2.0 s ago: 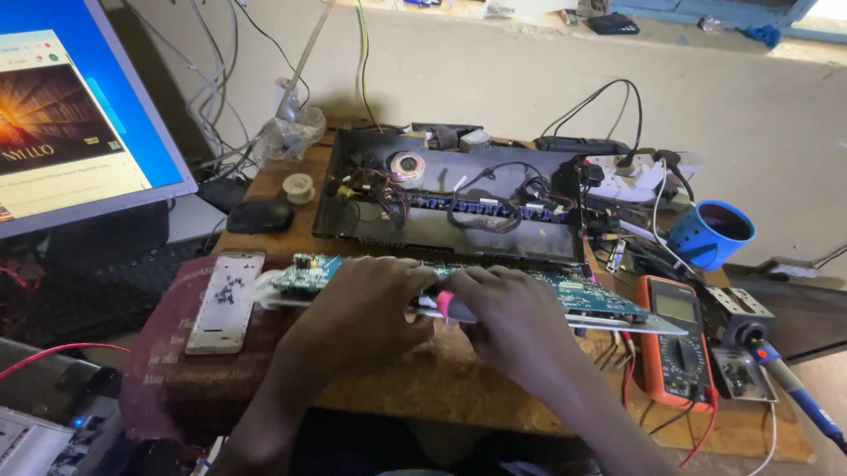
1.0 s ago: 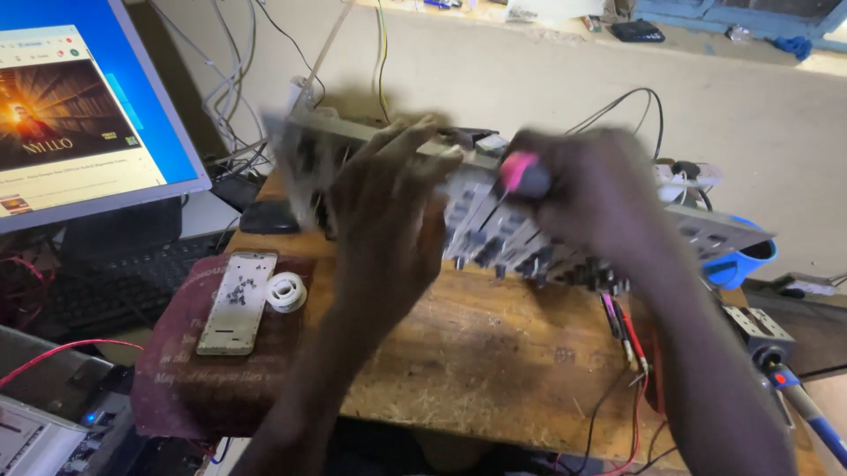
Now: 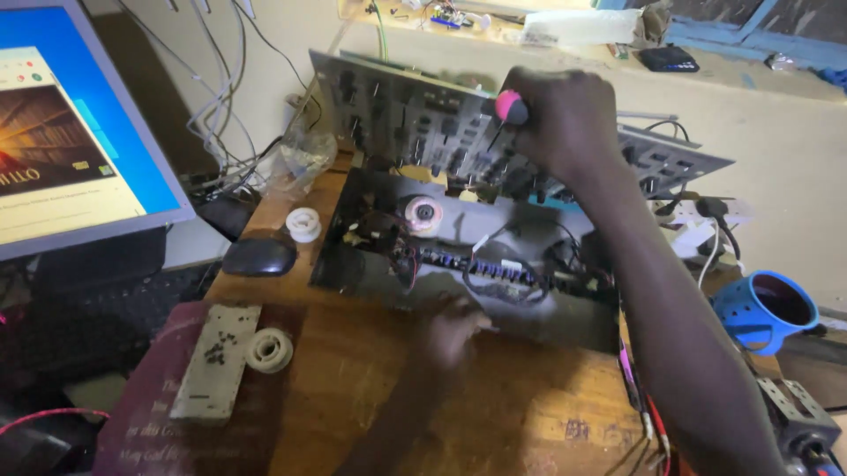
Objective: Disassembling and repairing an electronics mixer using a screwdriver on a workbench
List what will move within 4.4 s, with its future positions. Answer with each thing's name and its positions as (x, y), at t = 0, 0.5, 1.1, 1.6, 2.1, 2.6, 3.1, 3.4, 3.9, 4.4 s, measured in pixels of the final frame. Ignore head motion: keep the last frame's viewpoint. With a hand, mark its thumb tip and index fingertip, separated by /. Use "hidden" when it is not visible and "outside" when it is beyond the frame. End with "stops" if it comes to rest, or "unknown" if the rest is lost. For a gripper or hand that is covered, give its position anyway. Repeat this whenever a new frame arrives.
silver mixer control panel: (503, 143) (488, 161) (490, 185) (480, 202) (482, 209) (478, 200) (475, 211) (480, 210) (486, 202) (503, 207)
black mixer chassis: (466, 258) (464, 286) (466, 327) (460, 335) (452, 345) (454, 332) (463, 339) stops
pink-handled screwdriver: (508, 111) (492, 138) (476, 135) (475, 127) (474, 139) (477, 136) (476, 142) (477, 141) (480, 142) (515, 138)
yellow-green wire: (381, 37) (381, 37) (381, 37) (381, 37) (381, 37) (381, 37) (381, 37) (381, 37) (348, 44) (346, 44)
left hand: (470, 332)/(485, 325) (492, 387)/(495, 352) (494, 408)/(490, 408) unknown
right hand: (520, 114)/(510, 108) (503, 149)/(493, 135) (494, 146)/(474, 140) (475, 167)/(476, 151) (472, 168)/(481, 156) (473, 153)/(470, 149) (480, 156)/(475, 143) (480, 159)/(473, 146) (484, 164)/(478, 148) (512, 163)/(503, 150)

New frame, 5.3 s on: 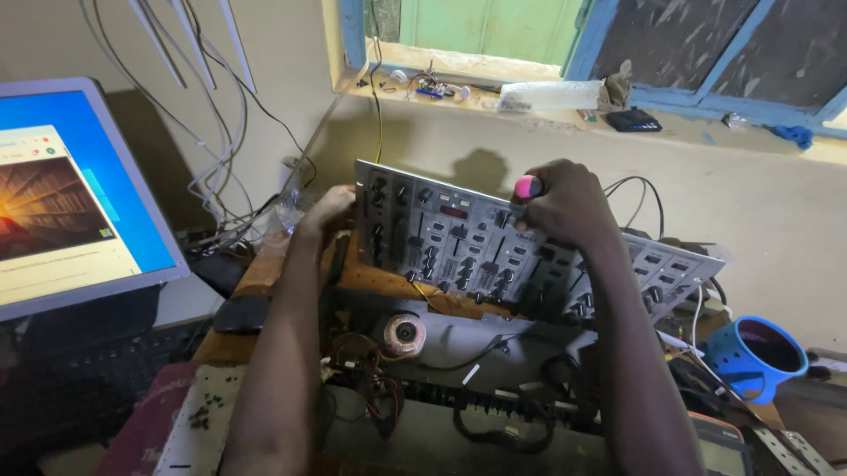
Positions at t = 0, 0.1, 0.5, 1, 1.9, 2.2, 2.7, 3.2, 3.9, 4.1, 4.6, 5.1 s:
silver mixer control panel: (523, 251) (523, 251) (529, 247) (527, 245) (542, 234) (547, 233) (499, 229) (456, 227) (441, 237) (440, 240) (442, 241) (442, 253)
pink-handled screwdriver: (527, 188) (526, 187) (544, 179) (559, 176) (582, 162) (590, 160) (490, 139) (457, 147) (452, 178) (449, 181) (465, 176) (555, 380)
yellow-green wire: (379, 132) (368, 131) (363, 139) (363, 146) (360, 156) (361, 161) (368, 157) (375, 156) (363, 178) stops
left hand: (376, 199)/(378, 198) (368, 203)/(377, 199) (362, 205)/(363, 207) (363, 202)/(366, 206) (368, 213)/(361, 222) (366, 212)/(362, 223) (379, 209)/(370, 204) (383, 222)/(384, 216) (442, 289)/(451, 238) (443, 291)/(451, 254) (451, 288)/(450, 262) outside/(474, 452)
right hand: (528, 221)/(512, 209) (528, 218)/(512, 208) (543, 206)/(529, 208) (551, 203)/(545, 214) (573, 194)/(564, 192) (576, 185)/(571, 179) (487, 162)/(480, 163) (458, 163)/(451, 162) (443, 192)/(443, 175) (441, 196)/(442, 179) (455, 193)/(452, 170) (517, 375)/(535, 363)

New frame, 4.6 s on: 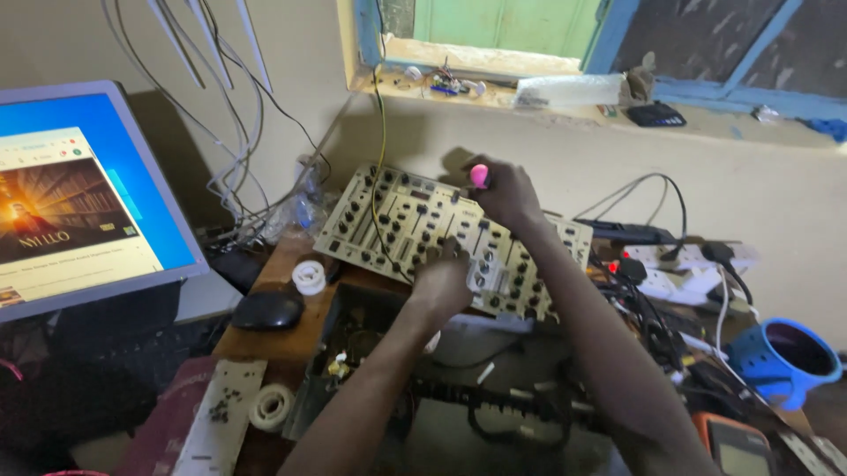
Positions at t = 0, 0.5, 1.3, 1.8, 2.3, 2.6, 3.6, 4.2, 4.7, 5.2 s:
black mixer chassis: (470, 390) (465, 386) (462, 427) (465, 439) (474, 442) (474, 441) (482, 435) (478, 437) (475, 442) (493, 442)
pink-handled screwdriver: (478, 176) (571, 393) outside outside outside outside outside outside outside outside
left hand: (463, 290)/(462, 263) outside/(485, 462) outside outside (468, 357)/(470, 383) (466, 362)/(475, 376) (455, 392)/(481, 406) (457, 413)/(503, 436) (477, 419)/(511, 451) (476, 390)/(496, 387)
right hand: (467, 193)/(465, 169) (531, 386)/(550, 374) outside outside outside outside outside outside outside outside

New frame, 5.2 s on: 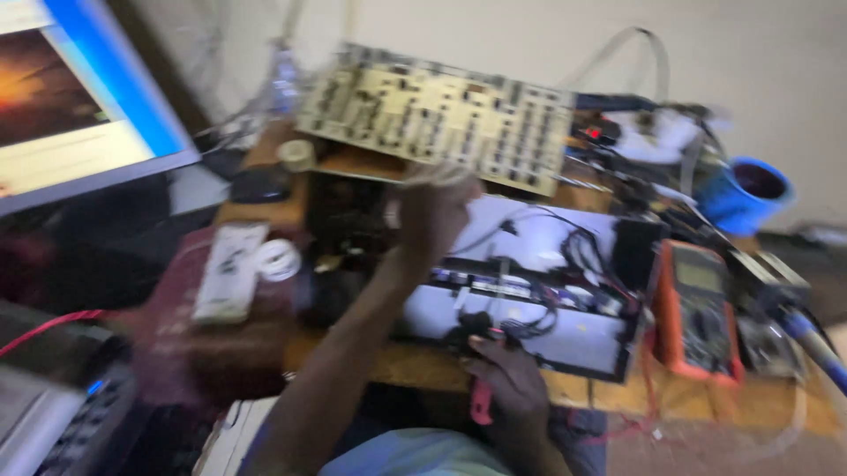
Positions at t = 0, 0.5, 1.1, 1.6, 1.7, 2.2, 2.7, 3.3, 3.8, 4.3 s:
black mixer chassis: (476, 275) (475, 275) (466, 278) (462, 283) (464, 285) (461, 291) (462, 291) (482, 255) (486, 229) (461, 246)
pink-handled screwdriver: (487, 370) (482, 359) (483, 359) (489, 367) (487, 373) (489, 381) (508, 377) (637, 307) (566, 361) (538, 326)
left hand: (456, 209)/(473, 200) (454, 184)/(472, 196) (427, 354)/(437, 343) (441, 353)/(425, 369) (440, 356)/(424, 373) (426, 352)/(434, 364) (419, 344)/(444, 343) (451, 240)/(471, 228) (449, 213)/(456, 187) (436, 242)/(402, 189)
right hand: (477, 382)/(468, 367) (474, 366)/(461, 355) (469, 371)/(459, 362) (474, 380)/(465, 370) (477, 385)/(465, 374) (476, 401)/(465, 387) (485, 385)/(478, 372) (584, 303)/(624, 300) (538, 359)/(569, 336) (521, 321)/(539, 295)

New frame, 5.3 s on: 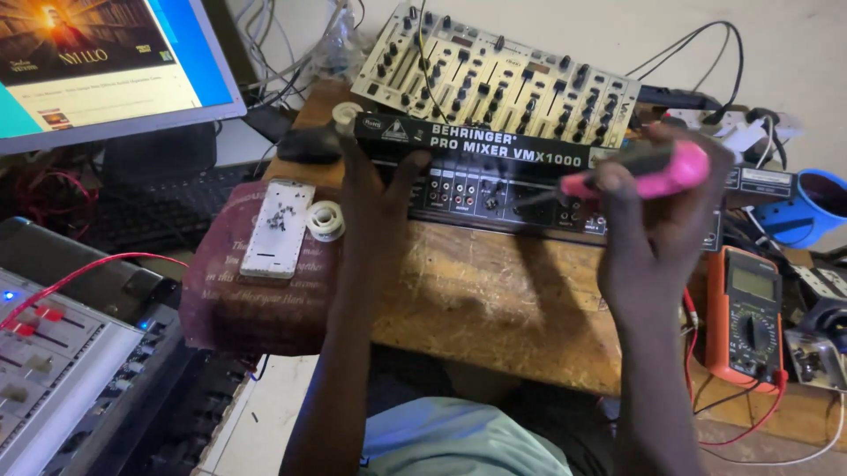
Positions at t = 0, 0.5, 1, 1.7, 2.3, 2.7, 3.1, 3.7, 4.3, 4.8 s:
black mixer chassis: (549, 182) (545, 177) (546, 173) (545, 173) (551, 175) (564, 167) (563, 160) (577, 174) (569, 174) (565, 175)
pink-handled screwdriver: (629, 175) (581, 123) (582, 115) (577, 119) (548, 96) (556, 85) (561, 95) (555, 95) (548, 83) (567, 92)
left hand: (426, 149)/(345, 112) (424, 142)/(351, 113) (423, 141)/(360, 110) (422, 139)/(368, 109) (424, 139)/(360, 105) (460, 116)/(417, 97) (479, 120)/(472, 104) (515, 157)/(527, 133) (512, 150)/(518, 120) (528, 160)/(524, 114)
right hand: (612, 164)/(649, 143) (563, 110)/(612, 75) (560, 104)/(606, 67) (553, 110)/(601, 69) (551, 104)/(549, 54) (536, 89)/(556, 31) (520, 114)/(567, 56) (534, 120)/(577, 50) (510, 110)/(575, 16) (504, 98)/outside

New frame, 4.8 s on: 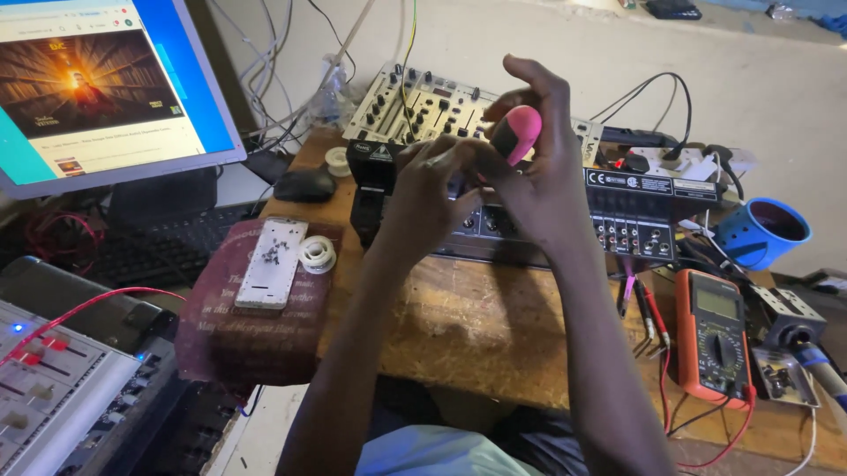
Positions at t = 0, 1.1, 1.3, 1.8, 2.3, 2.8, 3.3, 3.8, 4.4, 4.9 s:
pink-handled screwdriver: (510, 143) (518, 143) (524, 136) (532, 136) (535, 136) (536, 128) (532, 132) (543, 136) (574, 141) (548, 150)
left hand: (492, 196)/(486, 158) (480, 205)/(478, 177) (453, 206)/(451, 194) (464, 217)/(457, 216) (466, 212)/(456, 214) (399, 298)/(389, 289) (373, 292)/(367, 286) (500, 195)/(500, 145) (444, 174)/(490, 161) (441, 181)/(483, 168)
right hand: (460, 148)/(510, 69) (467, 157)/(470, 149) (476, 150)/(476, 170) (477, 139)/(481, 172) (484, 135)/(485, 170) (481, 131)/(484, 168) (482, 136)/(484, 171) (501, 138)/(501, 158) (514, 152)/(616, 84) (497, 168)/(573, 102)

